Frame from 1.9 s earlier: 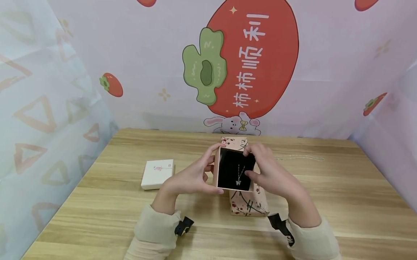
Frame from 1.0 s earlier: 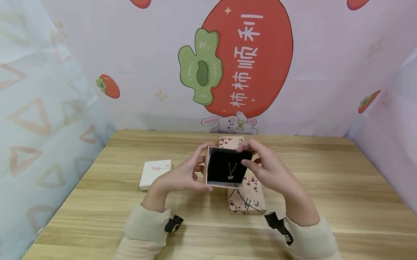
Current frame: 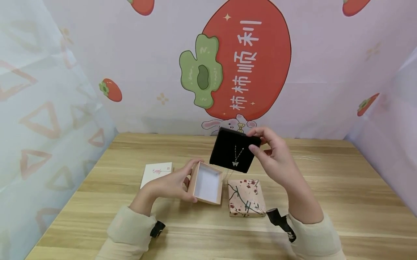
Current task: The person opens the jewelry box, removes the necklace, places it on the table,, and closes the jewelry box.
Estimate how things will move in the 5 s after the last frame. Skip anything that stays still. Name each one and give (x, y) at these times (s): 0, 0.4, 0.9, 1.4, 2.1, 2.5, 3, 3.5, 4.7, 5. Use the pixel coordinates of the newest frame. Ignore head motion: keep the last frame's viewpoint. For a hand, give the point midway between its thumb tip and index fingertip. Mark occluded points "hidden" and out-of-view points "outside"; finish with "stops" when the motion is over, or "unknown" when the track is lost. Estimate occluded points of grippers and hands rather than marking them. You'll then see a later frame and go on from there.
pink jewelry box base: (207, 183) (207, 191) (206, 194) stops
black foam insert: (235, 150) (239, 149) (234, 163) (234, 170) (231, 168) (226, 163) (226, 156) (224, 154) (225, 155) (224, 152)
silver butterfly necklace: (237, 158) (240, 157) (236, 170) (236, 176) (234, 174) (230, 169) (231, 161) (229, 157) (230, 156) (229, 152)
left hand: (198, 180) (195, 186) (190, 193) (203, 173) (217, 171) (213, 167) (213, 162) (214, 159) stops
right hand: (247, 141) (250, 140) (243, 151) (241, 156) (239, 156) (240, 152) (231, 173) (227, 169) (229, 166) (230, 162)

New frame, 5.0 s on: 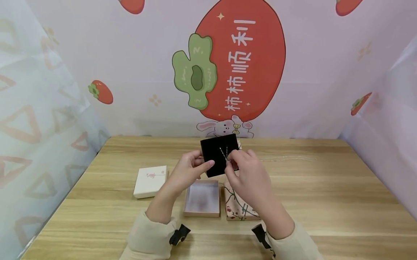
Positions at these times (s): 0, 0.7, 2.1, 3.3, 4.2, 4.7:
black foam insert: (220, 155) (224, 161) (226, 168) (227, 171) (224, 173) (225, 175)
silver butterfly necklace: (225, 155) (233, 155) (237, 156) (243, 157) (254, 153) (262, 145)
left hand: (211, 160) (214, 166) (213, 173) (215, 174) (214, 178) (213, 179)
right hand: (226, 165) (232, 160) (238, 160) (250, 156) (273, 147) (282, 139)

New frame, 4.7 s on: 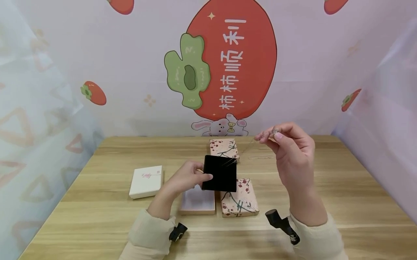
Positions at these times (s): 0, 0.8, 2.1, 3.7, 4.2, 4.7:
black foam insert: (220, 173) (217, 176) (209, 179) (206, 181) stops
silver butterfly necklace: (253, 143) (252, 137) (268, 161) hidden hidden (300, 190)
left hand: (208, 178) (205, 180) (198, 183) (194, 185) stops
right hand: (272, 137) (282, 122) (287, 141) unknown

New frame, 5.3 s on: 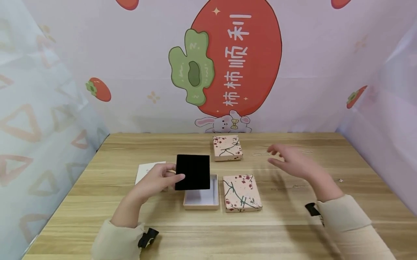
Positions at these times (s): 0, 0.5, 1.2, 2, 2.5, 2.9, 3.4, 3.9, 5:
pink jewelry box base: (201, 195) (201, 195) (201, 195) (201, 195) (207, 189) (212, 180) (227, 162) (224, 164) (215, 163)
black foam insert: (193, 172) (183, 171) (186, 174) (186, 176) (187, 174) (191, 171) (208, 160) (211, 162) (214, 161)
left hand: (179, 178) (170, 175) (173, 179) (173, 181) (174, 178) (177, 176) (195, 167) (198, 170) (204, 164)
right hand: (266, 157) (225, 168) (210, 191) (207, 192) (212, 186) (215, 175) (225, 162) (223, 164) (221, 163)

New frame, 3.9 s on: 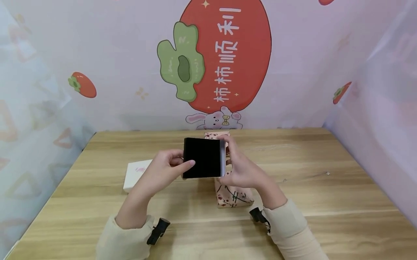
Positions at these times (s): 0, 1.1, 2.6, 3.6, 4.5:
pink jewelry box base: (215, 158) (206, 157) (202, 162) (202, 163) (209, 158)
left hand: (189, 166) (196, 160) (188, 147) (188, 149) (189, 158)

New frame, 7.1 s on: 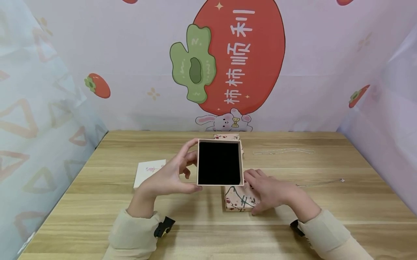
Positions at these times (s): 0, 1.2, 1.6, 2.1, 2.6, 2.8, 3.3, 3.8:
pink jewelry box base: (220, 162) (212, 155) (213, 156) (202, 158) (196, 159) hidden hidden hidden
black foam insert: (220, 162) (211, 155) (212, 156) (201, 158) (197, 158) hidden hidden hidden
pink floral box lid: (241, 195) (266, 154) (250, 150) (229, 154) (221, 155) (219, 156) stops
left hand: (198, 163) (190, 157) (192, 158) stops
right hand: (244, 198) (268, 161) (254, 158) (232, 162) (222, 164) (220, 164) (219, 166) (223, 159)

